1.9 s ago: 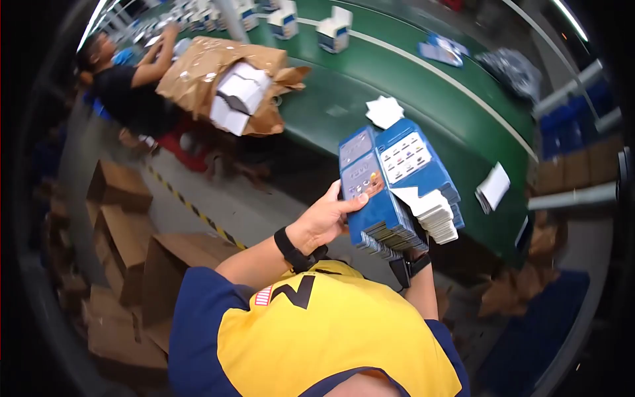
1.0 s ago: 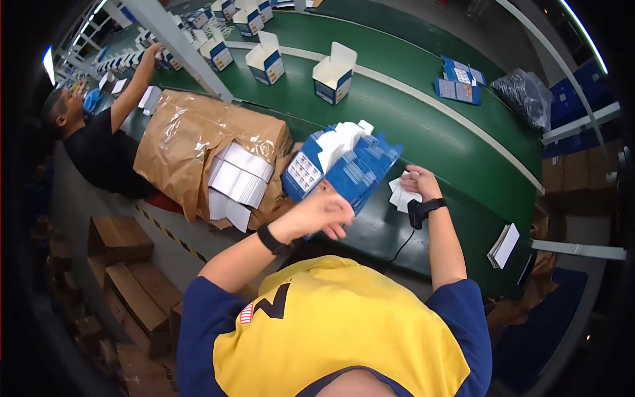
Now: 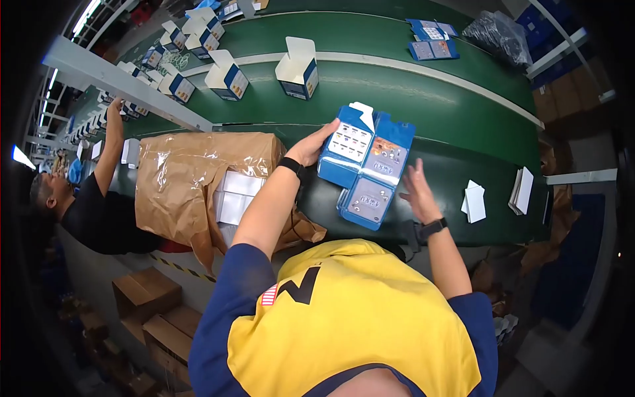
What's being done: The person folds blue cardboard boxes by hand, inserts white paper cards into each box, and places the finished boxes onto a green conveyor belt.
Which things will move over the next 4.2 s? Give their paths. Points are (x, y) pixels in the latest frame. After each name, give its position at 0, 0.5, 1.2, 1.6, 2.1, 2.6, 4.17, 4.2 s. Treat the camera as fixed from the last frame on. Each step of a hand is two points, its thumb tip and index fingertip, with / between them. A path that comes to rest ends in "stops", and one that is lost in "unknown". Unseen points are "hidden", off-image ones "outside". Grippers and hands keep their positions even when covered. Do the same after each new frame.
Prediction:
stack of flat blue box blanks: (365, 164) (368, 191) (364, 187) (370, 192) (367, 194) (365, 188) (315, 172) (316, 171)
left hand: (336, 118)/(340, 126) (332, 148)/(353, 160) (373, 181)/(372, 159) (368, 183)/(355, 179) (363, 185)/(362, 194) (363, 210)/(364, 219) (287, 172)/(285, 162) (289, 172)/(285, 161)
right hand: (414, 169)/(412, 165) (392, 184)/(380, 178) (381, 190)/(386, 172) (394, 174)/(393, 146) (368, 178)/(366, 173) (378, 125)/(376, 123) (329, 181)/(331, 166) (330, 180)/(331, 165)

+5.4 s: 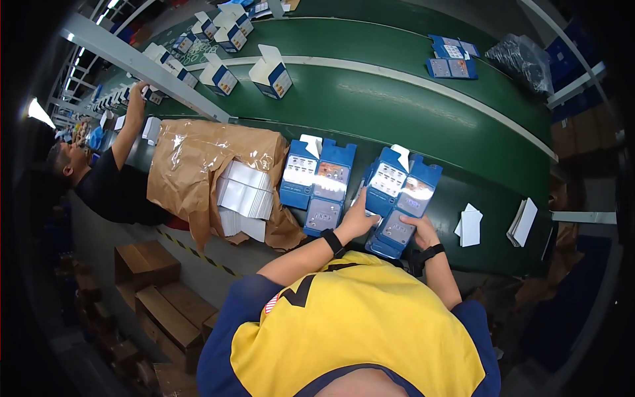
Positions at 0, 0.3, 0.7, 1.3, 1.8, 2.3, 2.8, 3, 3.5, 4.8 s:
stack of flat blue box blanks: (400, 198) (374, 190) (375, 190) (378, 174) stops
blue cardboard box: hidden hidden hidden (117, 388) (559, 247) (480, 211) (457, 215) (457, 215) (444, 213) (444, 212)
left hand: (379, 217)/(362, 187) (357, 209)/(341, 196) unknown
right hand: (403, 216)/(405, 202) (380, 210)/(389, 191) (394, 198)/(403, 183) (424, 209)/(423, 203) (431, 210)/(482, 168) (428, 222)/(467, 162) (435, 228)/(442, 156) (431, 207)/(449, 152) (447, 210)/(444, 170) (488, 180)/(466, 138)

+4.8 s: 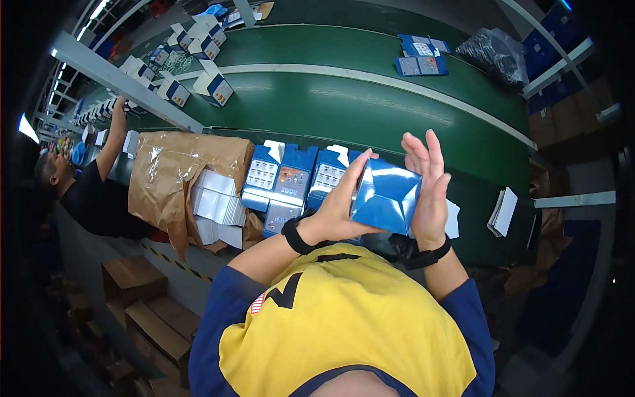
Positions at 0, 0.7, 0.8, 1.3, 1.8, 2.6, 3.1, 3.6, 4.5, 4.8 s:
blue cardboard box: (385, 197) (363, 84) (359, 88) stops
blue cardboard box: hidden hidden hidden (349, 158) (392, 162) (390, 187) (390, 186) (378, 186) (383, 154) (398, 100)
left hand: (383, 233)/(369, 156) (344, 197)/(330, 163) (344, 197)/(329, 163) (352, 168)/(344, 160) (387, 244)/(387, 185) (381, 230)/(390, 198) (377, 240)/(380, 199) (367, 242)/(377, 188) (370, 208)/(396, 197) (347, 196)/(325, 164)
right hand: (451, 170)/(430, 132) (390, 128)/(411, 104) (399, 141)/(418, 129) (372, 208)/(376, 191) (395, 198)/(420, 147) (405, 193)/(418, 145) (394, 216)/(394, 183) (371, 208)/(375, 168) (416, 157)/(401, 148) (396, 126)/(427, 101)

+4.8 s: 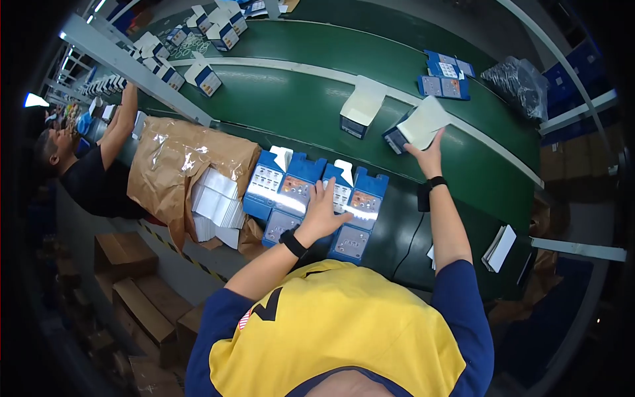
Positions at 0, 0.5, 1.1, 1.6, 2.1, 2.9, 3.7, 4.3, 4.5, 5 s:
blue cardboard box: (415, 127) (348, 124) stops
blue cardboard box: hidden hidden (359, 222) (363, 240) (404, 266) (397, 274) (386, 284) (364, 291) (362, 291) (381, 274)
left hand: (347, 214)/(329, 178) (352, 211)/(337, 173) (355, 213)/(330, 175) (351, 194)/(340, 167) (376, 276)/(379, 204) (386, 259)/(396, 231) (377, 270)/(395, 249) (366, 276)/(389, 240) (366, 277)/(386, 235) (386, 278)/(380, 203)
right hand: (407, 147)/(442, 126) (357, 228)/(373, 207) (382, 218)/(401, 209) (360, 244)/(370, 212) (384, 251)/(435, 191) (432, 272)/(426, 202) (421, 250)/(430, 198) (376, 250)/(385, 208) (369, 247)/(380, 204) (435, 247)/(432, 188)

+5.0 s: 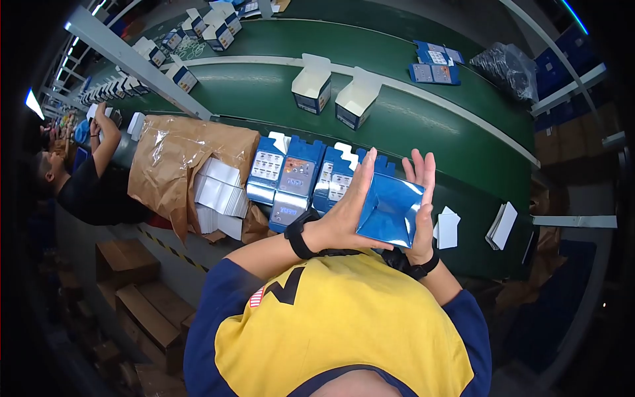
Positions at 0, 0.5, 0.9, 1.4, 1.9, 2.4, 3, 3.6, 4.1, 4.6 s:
blue cardboard box: (389, 208) (378, 165) (402, 105) (396, 99) stops
blue cardboard box: hidden hidden hidden (365, 189) (355, 192) (407, 197) (398, 207) (392, 205) (383, 209) (386, 214)
left hand: (392, 245)/(381, 163) (369, 206)/(390, 194) (351, 200)/(338, 164) (346, 191)/(330, 164) (339, 165)/(316, 155) (397, 257)/(402, 192) (378, 232)/(390, 199) (379, 235)/(384, 202) (371, 233)/(385, 202) (376, 248)/(386, 182)
right hand: (440, 202)/(430, 153) (425, 165)/(393, 167) (402, 129)/(434, 103) (371, 207)/(396, 193) (359, 223)/(396, 187) (403, 216)/(425, 159) (395, 210)/(416, 160) (399, 211)/(412, 169) (385, 214)/(389, 174) (382, 214)/(385, 178)

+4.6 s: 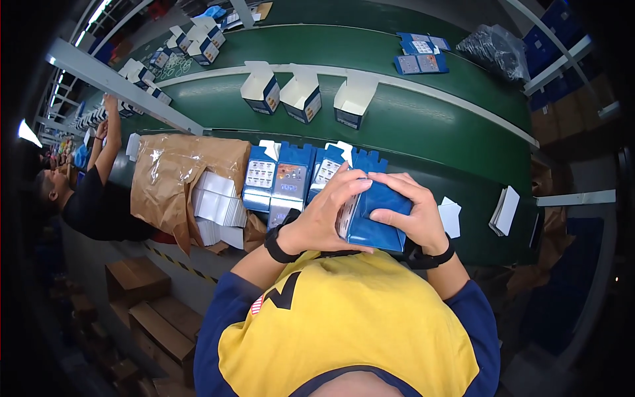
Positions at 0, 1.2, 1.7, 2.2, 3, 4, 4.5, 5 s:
blue cardboard box: (375, 213) (355, 98) stops
blue cardboard box: hidden hidden (354, 184) (340, 172) (333, 216) (320, 222) (352, 198) (419, 103)
left hand: (370, 248)/(371, 182) (340, 195)/(324, 163) (363, 169)/(346, 162) (368, 229)/(357, 163) (363, 231)/(372, 209) (365, 246)/(370, 197) (382, 227)/(393, 196) (363, 181)/(347, 146)
right hand: (372, 214)/(372, 177) (390, 146)/(415, 133) (366, 212)/(379, 190) (390, 219)/(408, 156) (407, 211)/(408, 158) (374, 204)/(373, 170) (432, 154)/(400, 149) (421, 115)/(436, 98)

